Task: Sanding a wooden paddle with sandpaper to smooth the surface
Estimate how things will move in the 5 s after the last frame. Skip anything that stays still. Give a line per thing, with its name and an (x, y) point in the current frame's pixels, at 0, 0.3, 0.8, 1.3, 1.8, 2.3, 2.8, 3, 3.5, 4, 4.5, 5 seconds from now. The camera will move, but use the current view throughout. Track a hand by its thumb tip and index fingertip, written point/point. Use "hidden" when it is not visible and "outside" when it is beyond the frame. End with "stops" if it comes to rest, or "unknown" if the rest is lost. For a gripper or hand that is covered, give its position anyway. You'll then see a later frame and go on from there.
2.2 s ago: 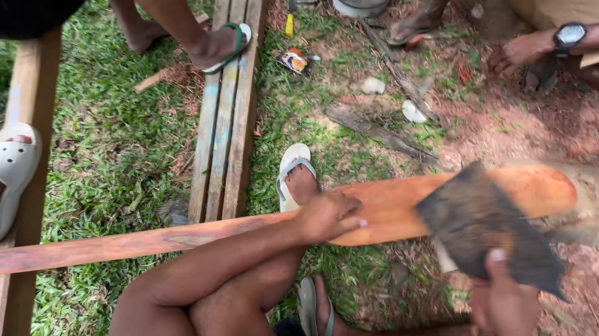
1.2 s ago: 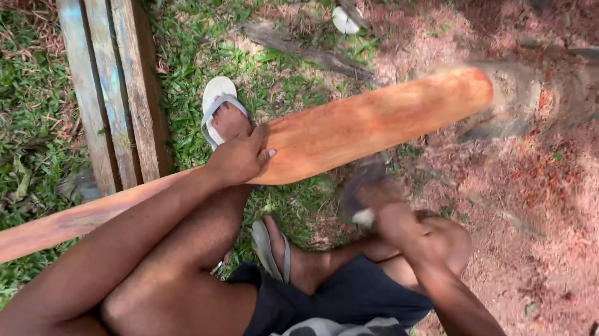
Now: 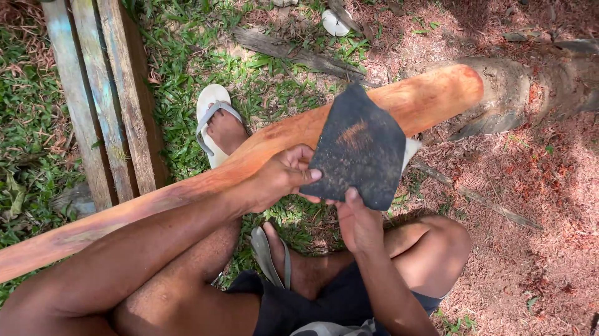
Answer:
wooden paddle: (281, 140) (281, 140) (281, 140) (281, 140) (281, 140) (272, 153) (274, 154) (276, 156) (276, 156) (268, 153) (301, 151) (299, 158)
dark folded sandpaper sheet: (360, 151) (376, 177) (396, 208) (365, 195) (386, 176) (302, 162) (405, 106) (383, 86) (343, 53) (297, 167) (431, 108) (402, 115)
left hand: (319, 173)/(316, 165) (299, 154)/(301, 152) (292, 155)/(296, 161) (318, 168)/(321, 168) (303, 168)/(297, 154) (250, 144)/(241, 158) (242, 138)/(237, 152) (242, 140)/(236, 156) (242, 148)/(240, 155) (246, 151)/(241, 156) (262, 200)/(262, 138) (247, 197)/(257, 144)
right hand: (357, 192)/(343, 188) (496, 152)/(502, 151) (399, 228)/(401, 215) (382, 209)/(384, 188) (384, 186)/(392, 182) (317, 187)/(301, 162) (401, 120)/(405, 105) (410, 91)/(392, 78) (386, 59)/(358, 48) (304, 190)/(300, 166) (411, 135)/(418, 115) (398, 149)/(396, 126)

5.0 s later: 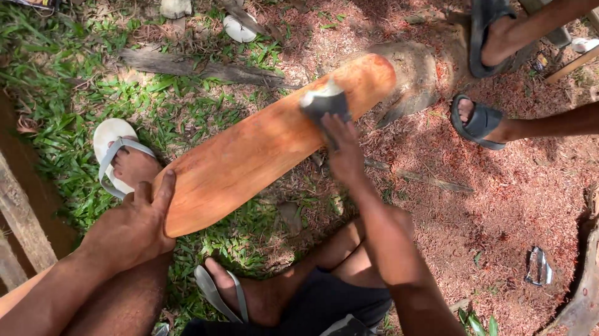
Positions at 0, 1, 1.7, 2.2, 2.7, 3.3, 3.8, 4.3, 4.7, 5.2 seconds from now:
wooden paddle: (220, 177) (212, 178) (218, 174) (224, 174) (221, 195) (228, 176) (220, 169) (219, 170) (216, 165) (235, 142)
dark folded sandpaper sheet: (326, 107) (361, 88) (355, 72) (294, 138) (268, 163) (372, 78) (280, 148) (304, 113) (325, 109) (202, 192)
left hand: (167, 234)/(165, 170) (168, 232)/(169, 169) (169, 227)/(163, 171) (161, 207)/(173, 169) (180, 233)/(184, 172) (175, 227)/(178, 165) (172, 228)/(174, 169) (175, 226)/(177, 161) (171, 223)/(172, 161) (164, 231)/(176, 160)
right hand: (329, 143)/(322, 120) (349, 124)/(351, 100) (347, 98)/(349, 81) (291, 180)/(292, 152) (277, 195)/(273, 168) (363, 104)/(371, 92) (281, 188)/(280, 162) (303, 144)/(303, 123) (324, 146)/(326, 130) (211, 237)/(217, 194)

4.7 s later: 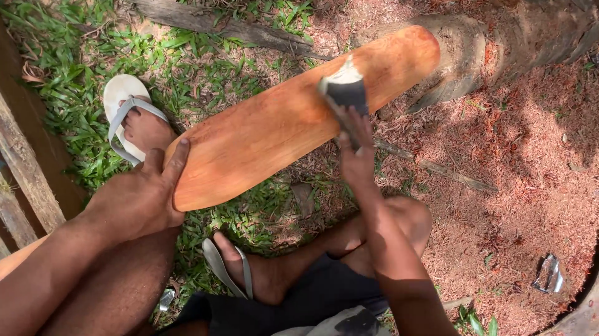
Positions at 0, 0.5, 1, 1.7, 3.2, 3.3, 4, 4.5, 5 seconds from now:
wooden paddle: (229, 157) (249, 135) (224, 153) (214, 153) (212, 169) (215, 163) (203, 160) (250, 131) (209, 160)
dark folded sandpaper sheet: (344, 93) (208, 176) (401, 54) (379, 38) (374, 30) (410, 19) (378, 20) (202, 141) (397, 51)
left hand: (173, 203)/(176, 138) (166, 212)/(181, 137) (170, 214)/(171, 142) (171, 209)/(156, 189) (173, 219)/(139, 203) (173, 219)/(139, 203) (167, 214)/(136, 197) (158, 212)/(135, 203) (148, 221)/(131, 195)
right hand: (339, 134)/(343, 116) (215, 225)/(223, 179) (388, 81)/(390, 67) (368, 66)/(372, 50) (364, 69)/(368, 44) (393, 47)/(400, 29) (368, 54)/(373, 35) (228, 175)/(211, 142) (386, 76)/(386, 62)

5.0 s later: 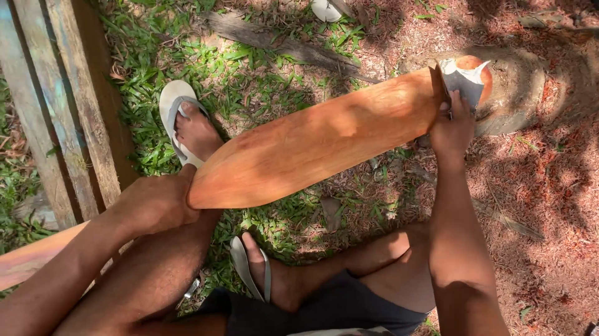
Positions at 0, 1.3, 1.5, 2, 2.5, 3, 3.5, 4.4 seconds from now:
wooden paddle: (257, 166) (241, 168) (255, 162) (224, 159) (253, 164) (262, 164) (257, 173) (244, 175)
dark folded sandpaper sheet: (461, 82) (296, 151) (445, 87) (272, 170) (422, 90) (416, 99) (320, 156) (299, 157)
left hand: (196, 214)/(186, 188) (193, 210)/(190, 179) (188, 212)/(190, 174) (177, 209)/(187, 173) (185, 208)/(193, 170) (192, 212)/(202, 171) (198, 211)/(205, 169) (198, 213)/(204, 177)
right hand: (445, 106)/(446, 92) (307, 190)/(300, 165) (433, 114)/(432, 101) (286, 200)/(283, 173) (410, 118)/(413, 104) (408, 134)/(407, 120) (328, 189)/(326, 163) (310, 197)/(304, 169)

